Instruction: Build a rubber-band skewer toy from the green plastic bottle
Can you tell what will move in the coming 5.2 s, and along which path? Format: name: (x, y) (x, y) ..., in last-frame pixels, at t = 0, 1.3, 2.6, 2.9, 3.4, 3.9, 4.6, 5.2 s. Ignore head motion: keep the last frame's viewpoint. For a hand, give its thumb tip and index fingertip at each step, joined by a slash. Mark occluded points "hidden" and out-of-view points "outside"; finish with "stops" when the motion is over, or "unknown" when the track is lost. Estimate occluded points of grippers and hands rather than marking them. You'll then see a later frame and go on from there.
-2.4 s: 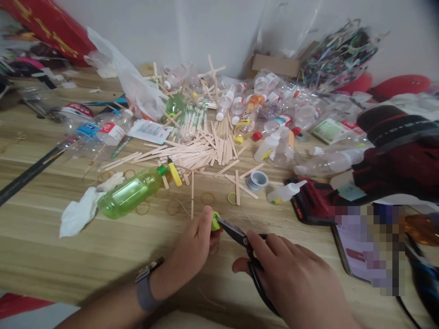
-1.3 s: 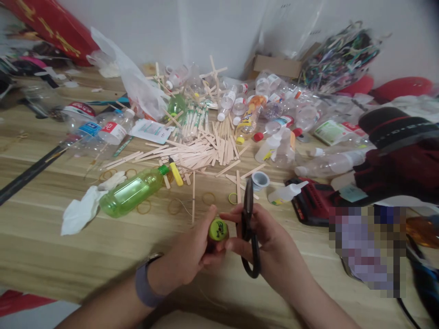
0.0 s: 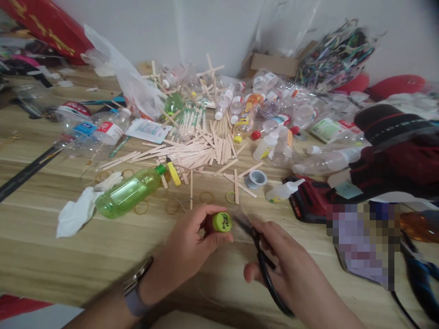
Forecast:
black scissors: (259, 243) (260, 254) (266, 250) (265, 251) (264, 251) (264, 254) (268, 247) (263, 247)
right hand: (242, 256)/(243, 228) (252, 269)/(258, 248) (253, 275)/(256, 240) (252, 280)/(258, 245) (258, 274)/(260, 248) (259, 267)/(260, 247) (250, 270)/(257, 239) (246, 273)/(257, 244)

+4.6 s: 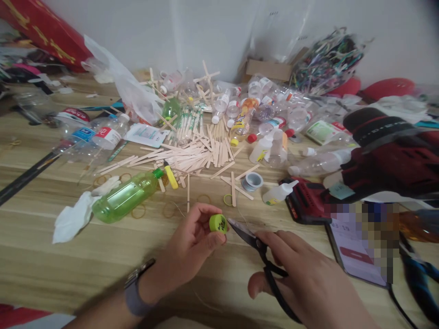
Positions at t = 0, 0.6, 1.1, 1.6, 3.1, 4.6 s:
black scissors: (263, 249) (258, 249) (252, 251) (261, 246) (252, 251) (252, 245)
left hand: (225, 233)/(219, 217) (219, 234)/(216, 219) (220, 232)/(213, 221) (213, 214)/(218, 216) (217, 230)/(214, 218) (213, 213)/(217, 219)
right hand: (245, 272)/(252, 241) (240, 275)/(252, 246) (242, 266)/(251, 247) (251, 260)/(254, 242) (240, 272)/(249, 251) (233, 269)/(245, 243)

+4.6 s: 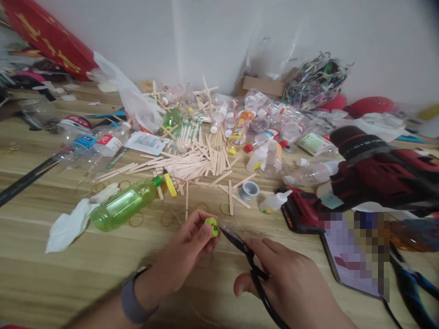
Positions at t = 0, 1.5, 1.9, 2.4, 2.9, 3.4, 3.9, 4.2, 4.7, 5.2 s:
black scissors: (250, 254) (248, 254) (249, 247) (245, 252) (242, 252) (246, 244) (243, 254) (241, 254) (241, 253) (243, 247)
left hand: (212, 222)/(215, 227) (211, 217)/(219, 227) (207, 213)/(214, 226) (208, 217)/(213, 220) (208, 216)/(214, 223) (207, 210)/(209, 225) (202, 212)/(213, 225) (203, 216)/(212, 220) (207, 216)/(215, 224) (206, 211)/(211, 224)
right hand: (231, 280)/(243, 252) (239, 268)/(246, 252) (235, 280)/(243, 244) (228, 280)/(242, 255) (233, 265)/(242, 256) (234, 274)/(239, 239) (224, 275)/(241, 253) (222, 271)/(241, 256) (230, 263)/(242, 254) (227, 273)/(240, 244)

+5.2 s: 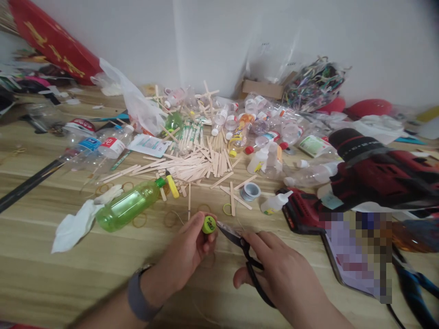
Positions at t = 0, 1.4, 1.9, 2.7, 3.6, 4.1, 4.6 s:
right hand: (230, 273)/(242, 244) (233, 263)/(241, 250) (228, 269)/(237, 238) (228, 261)/(243, 248) (233, 270)/(241, 238) (224, 271)/(240, 250) (232, 264)/(242, 247)

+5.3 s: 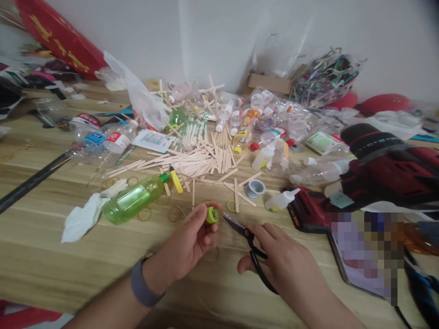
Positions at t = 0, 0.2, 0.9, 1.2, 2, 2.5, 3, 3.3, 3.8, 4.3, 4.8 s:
lime green bottle cap: (212, 216) (213, 216) (213, 221) (214, 220) (210, 221) (209, 220) (211, 219) (212, 220) (213, 224) stops
black scissors: (250, 237) (250, 238) (242, 244) (241, 244) (243, 241) (236, 241) (235, 244) (236, 242) (239, 245) (246, 243) (242, 245)
left hand: (211, 204)/(219, 208) (211, 205)/(220, 209) (214, 209)/(218, 215) (215, 209)/(219, 218) (208, 203)/(211, 228) (206, 205)/(215, 218) (205, 207)/(214, 214) (204, 209)/(215, 216) (212, 211)/(216, 228) stops
right hand: (235, 255)/(248, 236) (234, 258)/(245, 232) (234, 250)/(246, 238) (239, 248)/(245, 239) (232, 256)/(243, 236) (227, 255)/(238, 238) (227, 252)/(239, 244) (233, 245)/(240, 237) (242, 251)/(243, 241) (237, 261)/(244, 237) (234, 265)/(245, 243)

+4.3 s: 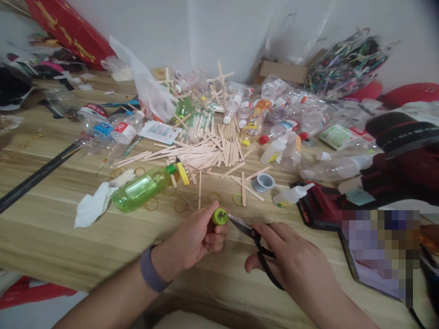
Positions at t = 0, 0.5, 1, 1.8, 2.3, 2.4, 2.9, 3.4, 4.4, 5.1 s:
lime green bottle cap: (220, 217) (220, 218) (220, 219) (241, 260) (229, 269) (226, 271) (212, 281) (201, 250) (197, 265) (179, 212)
black scissors: (257, 237) (254, 238) (252, 237) (272, 227) (265, 248) stops
wooden skewer with cross propeller and string: (200, 199) (200, 199) (200, 199) (200, 199) (200, 199) (200, 199) (226, 195) (255, 191) (304, 175) (222, 246)
left hand: (220, 201)/(222, 219) (221, 200)/(222, 220) (224, 201)/(221, 221) (253, 245)/(242, 243) unknown
right hand: (244, 253)/(251, 230) (241, 257)/(252, 236) (244, 249)/(253, 234) (281, 239)/(273, 222) (208, 199)/(206, 206) (200, 198)/(200, 205) (212, 191)/(228, 198) (246, 186)/(254, 191) (294, 159)/(300, 173) (200, 244)/(208, 245)

